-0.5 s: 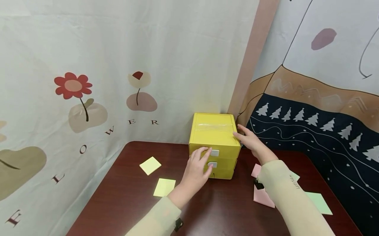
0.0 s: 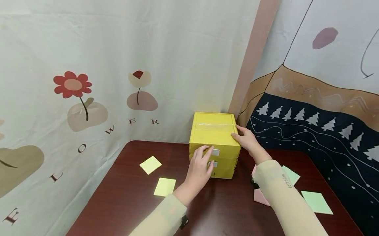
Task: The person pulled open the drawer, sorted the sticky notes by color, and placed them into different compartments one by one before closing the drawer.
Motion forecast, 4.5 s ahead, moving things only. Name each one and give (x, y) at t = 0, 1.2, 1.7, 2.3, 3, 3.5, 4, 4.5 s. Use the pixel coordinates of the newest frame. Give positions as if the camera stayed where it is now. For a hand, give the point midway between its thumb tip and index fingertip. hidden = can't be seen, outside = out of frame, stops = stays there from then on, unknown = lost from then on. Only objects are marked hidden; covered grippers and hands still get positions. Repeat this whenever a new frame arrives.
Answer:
yellow top drawer with white handle: (216, 151) (216, 154) (215, 156) (216, 159) (216, 162) stops
left hand: (209, 154) (211, 157) (212, 162) (212, 167) (212, 171) (212, 172) (212, 173) (192, 171)

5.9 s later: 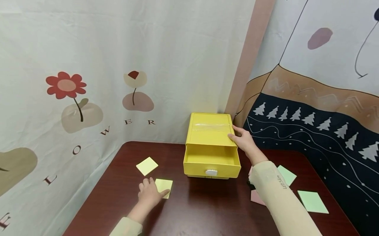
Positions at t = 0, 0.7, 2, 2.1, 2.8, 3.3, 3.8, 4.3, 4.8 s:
yellow sticky note pad: (163, 187) (164, 187) (162, 181) (163, 179) (164, 164) (170, 154) (184, 150) (195, 154) (202, 153)
left hand: (153, 184) (155, 189) (151, 177) (150, 176) (150, 163) (157, 156) (169, 155) (183, 158) (192, 156)

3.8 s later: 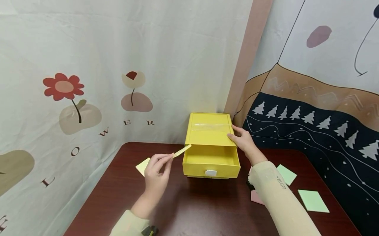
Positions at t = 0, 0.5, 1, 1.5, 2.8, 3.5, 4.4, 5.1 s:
yellow sticky note pad: (182, 151) (193, 155) (201, 154) (204, 153) (204, 154) (199, 156) stops
left hand: (167, 156) (182, 159) (191, 157) (195, 153) (199, 155) (199, 153) (182, 145) (157, 149)

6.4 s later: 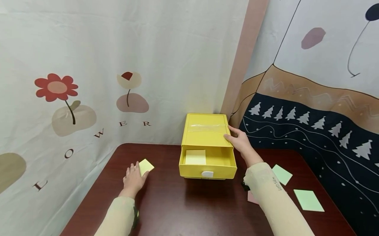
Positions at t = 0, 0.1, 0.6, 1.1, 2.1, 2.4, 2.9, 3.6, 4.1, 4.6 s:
yellow sticky note pad with white printed back: (145, 167) (145, 167) (145, 167) (145, 168) (146, 172) (146, 170) (146, 167) (151, 161) (154, 156) (157, 154)
left hand: (136, 167) (135, 168) (135, 168) (136, 171) (138, 169) (137, 167) (139, 169) (145, 164) (147, 160) (150, 158)

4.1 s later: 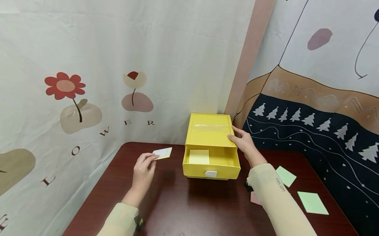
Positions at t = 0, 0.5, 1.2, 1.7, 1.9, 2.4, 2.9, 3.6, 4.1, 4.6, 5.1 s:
yellow sticky note pad with white printed back: (162, 153) (166, 151) (174, 149) (186, 151) (191, 153) (203, 155) (213, 156) (218, 154) (220, 155) (223, 155) (218, 154)
left hand: (151, 158) (155, 156) (163, 154) (176, 155) (182, 157) (193, 157) (203, 156) (208, 154) (210, 153) (211, 154) (214, 153)

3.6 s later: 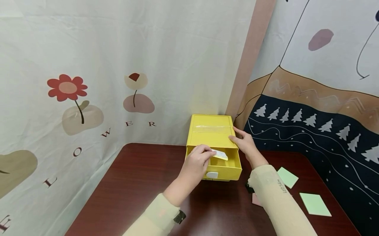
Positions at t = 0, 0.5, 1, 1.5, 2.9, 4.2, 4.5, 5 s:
yellow top drawer with white handle: (213, 167) (213, 167) (213, 167) (213, 167) (213, 167) (213, 161) (213, 160) (213, 157)
left hand: (209, 155) (211, 154) (212, 155) (215, 154) (201, 172) (201, 163) (201, 161) (200, 159)

